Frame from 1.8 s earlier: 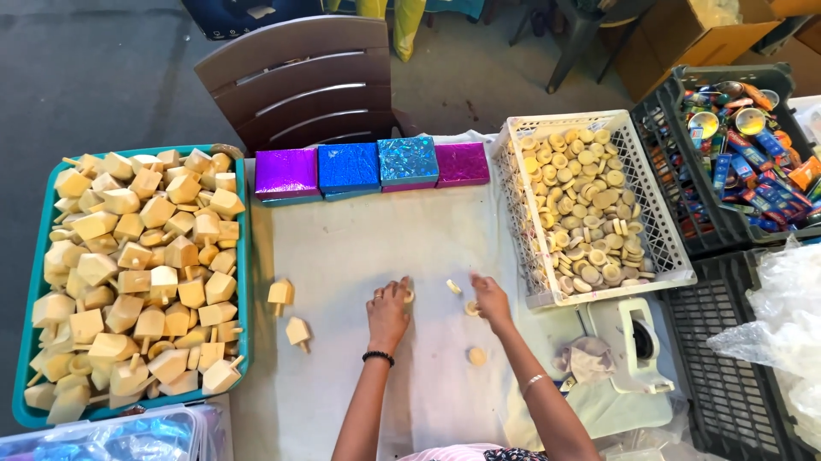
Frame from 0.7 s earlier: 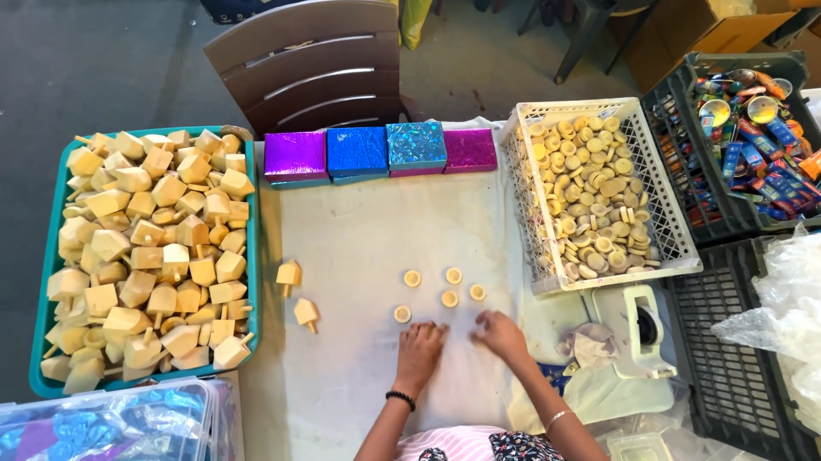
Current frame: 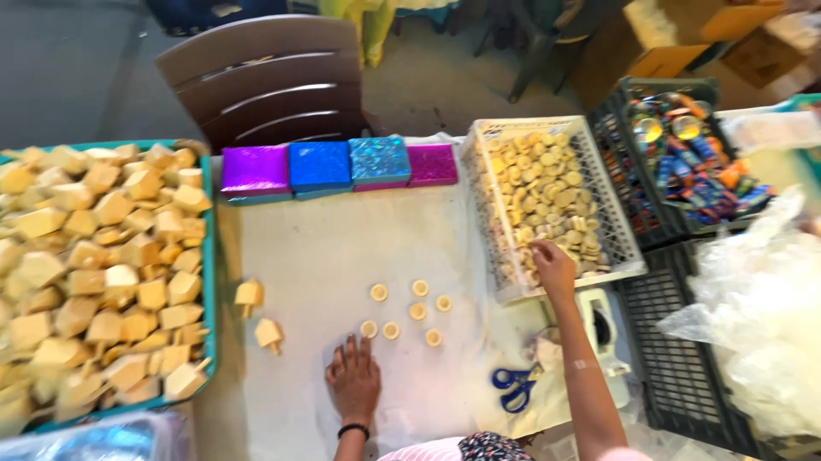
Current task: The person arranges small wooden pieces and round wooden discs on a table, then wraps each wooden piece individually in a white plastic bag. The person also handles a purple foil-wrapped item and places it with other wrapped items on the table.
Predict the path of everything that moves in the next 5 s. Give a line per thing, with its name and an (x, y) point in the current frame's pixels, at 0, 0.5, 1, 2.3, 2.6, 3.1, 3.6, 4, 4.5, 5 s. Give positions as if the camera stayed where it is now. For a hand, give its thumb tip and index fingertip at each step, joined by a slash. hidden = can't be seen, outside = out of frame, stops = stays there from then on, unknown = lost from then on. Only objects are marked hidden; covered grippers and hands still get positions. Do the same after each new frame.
round wooden disc: hidden hidden hidden (457, 318) (423, 280) (393, 262) (399, 265) stops
round wooden disc: hidden hidden hidden (398, 351) (378, 354) (355, 315) (355, 277) (356, 278) (358, 279) (361, 283)
left hand: (371, 359)/(362, 335) (376, 352)/(362, 331) (377, 350)/(359, 328) (397, 344)/(400, 331) (384, 342)/(385, 346) (356, 317)/(350, 310) (358, 296)/(359, 277) (355, 302)/(360, 277) (352, 303)/(362, 276) (345, 290)/(358, 274)
right hand: (528, 260)/(527, 246) (522, 252)/(530, 226) (536, 226)/(530, 220) (447, 322)/(438, 319) (411, 289)/(412, 293) (392, 285)/(386, 267) (436, 250)/(432, 243) (447, 277)/(444, 261) (473, 264)/(460, 256) (527, 249)/(536, 239)

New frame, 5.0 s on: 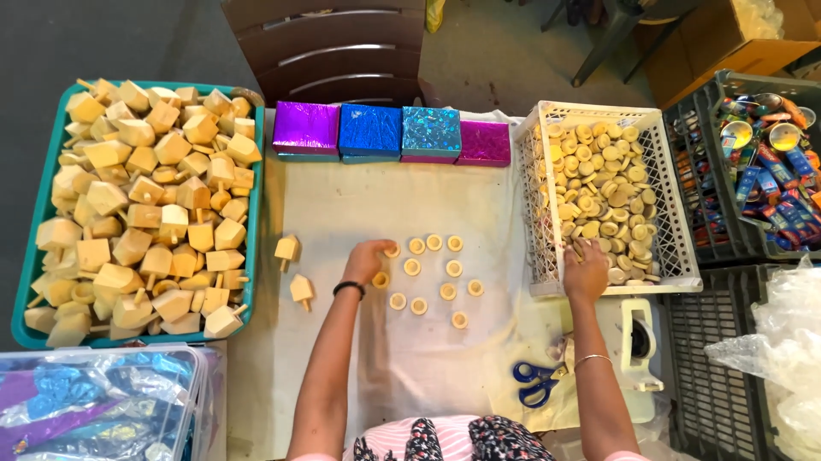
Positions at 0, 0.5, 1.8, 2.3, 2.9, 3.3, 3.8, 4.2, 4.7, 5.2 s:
round wooden disc: (398, 301) (398, 301) (398, 301) (398, 301) (400, 294) (402, 308) (405, 326) (371, 284) (327, 229) (327, 229)
round wooden disc: (459, 319) (459, 319) (459, 319) (459, 319) (459, 319) (459, 319) (405, 317) (370, 273) (324, 215) (324, 215)
round wooden disc: (380, 279) (380, 279) (380, 279) (380, 279) (380, 279) (385, 274) (403, 332) (379, 292) (347, 240) (347, 240)
round wooden disc: hidden hidden (615, 249) (635, 236) hidden hidden hidden hidden hidden hidden
left hand: (375, 253)/(390, 240) (368, 322)/(363, 301) (367, 320)/(366, 299) (372, 322)/(367, 302) (403, 311)/(398, 287) (393, 288)/(388, 267) (397, 312)/(405, 302) (353, 259)/(355, 257) (348, 304)/(335, 289) (343, 302)/(330, 291)
right hand: (568, 245)/(581, 237) (568, 244)/(574, 233) (649, 238)/(641, 207) (628, 238)/(648, 198) (600, 247)/(607, 212) (602, 246)/(602, 217) (448, 313)/(441, 299) (441, 324)/(438, 309) (428, 299)/(424, 288) (468, 280)/(467, 263)

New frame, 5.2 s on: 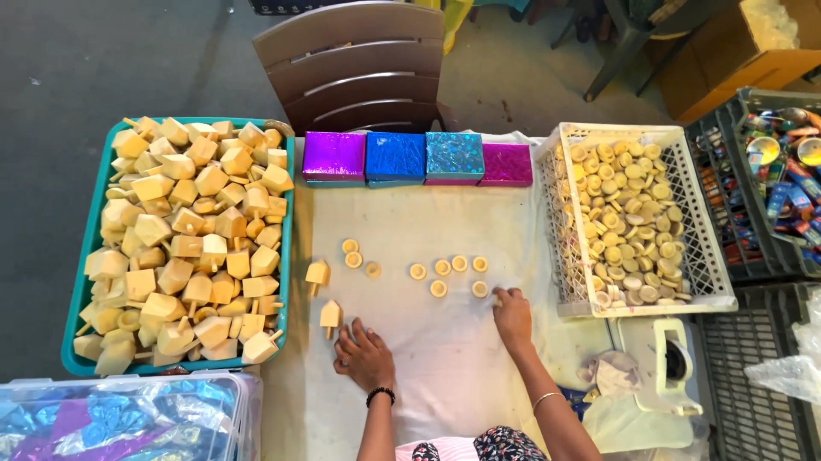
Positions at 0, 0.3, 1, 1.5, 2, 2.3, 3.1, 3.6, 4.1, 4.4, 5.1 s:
round wooden disc: (349, 246) (349, 246) (349, 246) (349, 246) (349, 246) (349, 246) (351, 243) hidden hidden hidden (533, 250)
round wooden disc: (372, 269) (372, 269) (372, 269) (372, 269) (372, 269) (372, 269) (374, 265) hidden hidden hidden (521, 272)
left hand: (369, 331)/(357, 319) (372, 331)/(361, 319) (373, 330)/(362, 319) (373, 330)/(363, 319) (373, 331)/(364, 320) (372, 330)/(363, 320) (391, 270)/(356, 232) (385, 268)/(369, 236) (446, 274)/(435, 249) (518, 275)/(514, 251) (404, 291)/(388, 265)
right hand: (493, 304)/(492, 287) (473, 283)/(471, 269) (598, 247)/(610, 222) (451, 269)/(447, 252) (435, 294)/(432, 281) (419, 280)/(414, 265) (574, 312)/(583, 297) (565, 387)/(580, 363) (566, 388)/(580, 368) (567, 385)/(581, 364) (581, 369)/(598, 351)

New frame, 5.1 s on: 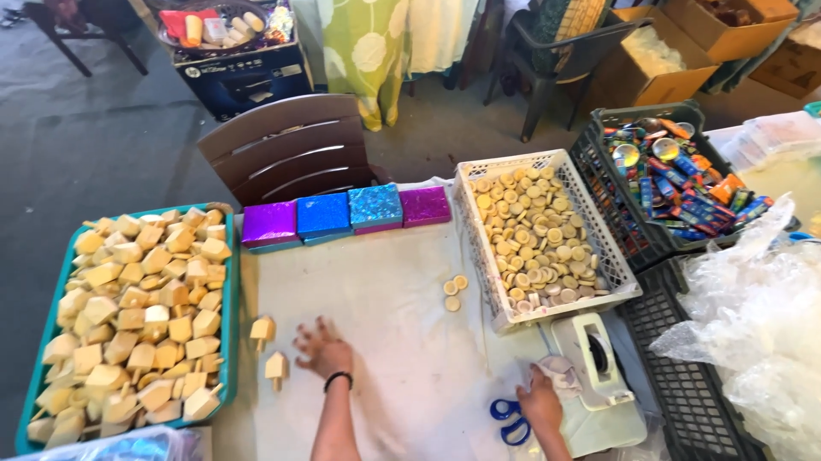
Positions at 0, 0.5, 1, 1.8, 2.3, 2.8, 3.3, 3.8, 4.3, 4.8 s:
wooden spinning top: (276, 368) (276, 364) (358, 367) (396, 364) (368, 358) (367, 362) (371, 353) (380, 361) (389, 370) hidden
white cloth: (557, 375) (548, 383) (359, 358) (406, 375) (386, 357) (399, 335) (373, 371) (404, 388) (412, 368) (415, 388)
left hand: (339, 340)/(319, 317) (285, 370)/(261, 358) (364, 370)/(366, 353) (375, 373)/(379, 353) (360, 362)/(360, 360) (357, 367)/(355, 363) (362, 360)/(373, 365) (384, 381)/(388, 379) (387, 380)/(389, 372) (388, 391)/(394, 385)
right hand: (517, 386)/(530, 366) (510, 372)/(513, 368) (357, 363)/(352, 356) (403, 346)/(391, 347) (390, 348)/(388, 338) (400, 319)/(399, 309) (373, 353)/(370, 338) (382, 353)/(391, 358) (402, 328)/(402, 329) (399, 359)/(406, 363)

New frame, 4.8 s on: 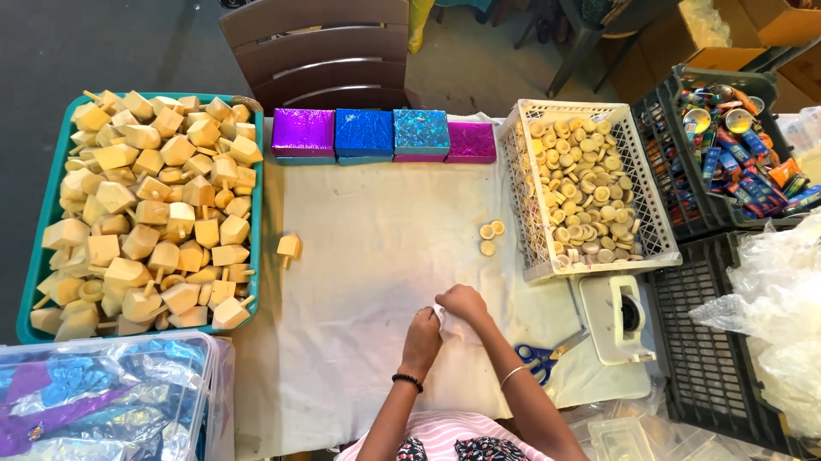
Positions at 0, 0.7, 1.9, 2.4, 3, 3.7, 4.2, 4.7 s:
wooden spinning top: hidden hidden (410, 295) (413, 305) (434, 276) (399, 272) (292, 171) (290, 190)
wooden spinning top: (289, 246) (289, 246) (289, 246) (289, 246) (289, 246) (289, 246) (289, 246) (328, 264)
white cloth: (453, 327) (434, 294) (444, 312) (428, 294) (457, 302) (459, 311) (458, 301) (443, 299)
left hand: (432, 325)/(439, 320) (425, 310)/(429, 306) (416, 289)/(416, 279) (395, 279)/(418, 289) (432, 284)/(432, 262) (394, 284)/(402, 268) (305, 187)/(291, 171) (313, 239)/(295, 229)
right hand: (443, 297)/(448, 302) (428, 282)/(438, 283) (442, 296)/(434, 295) (408, 324)/(416, 284) (449, 285)/(455, 266) (453, 288)/(441, 285) (453, 279)/(444, 276) (440, 277)/(432, 273)

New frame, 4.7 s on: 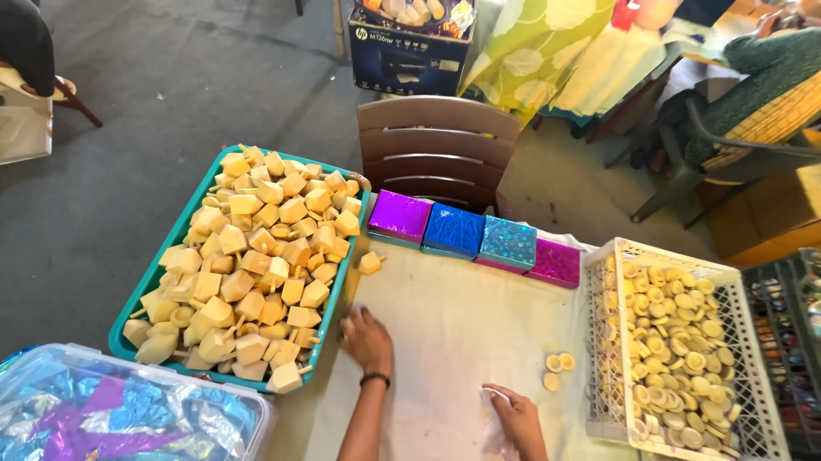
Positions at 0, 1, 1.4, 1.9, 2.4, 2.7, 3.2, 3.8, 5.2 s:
wooden spinning top: (387, 352) (468, 428) (481, 425) (474, 420) (501, 421) (510, 435) (509, 420) (480, 419) (477, 422)
white cloth: (494, 423) (485, 443) (489, 454) (476, 434) (503, 406) (519, 449) (508, 458) (521, 432) (486, 406)
left hand: (377, 320)/(363, 306) (458, 411)/(451, 401) (470, 412)/(475, 409) (482, 440)/(487, 432) (494, 410)/(496, 406) (519, 426)/(511, 422) (513, 428)/(508, 404) (467, 400)/(482, 416) (490, 425)/(476, 409)
right hand: (495, 396)/(487, 388) (500, 429)/(502, 414) (509, 430)/(498, 413) (488, 404)/(474, 404) (520, 406)/(511, 408) (534, 428)/(523, 442) (528, 424)/(511, 440) (550, 423)/(520, 417) (489, 424)/(484, 410)

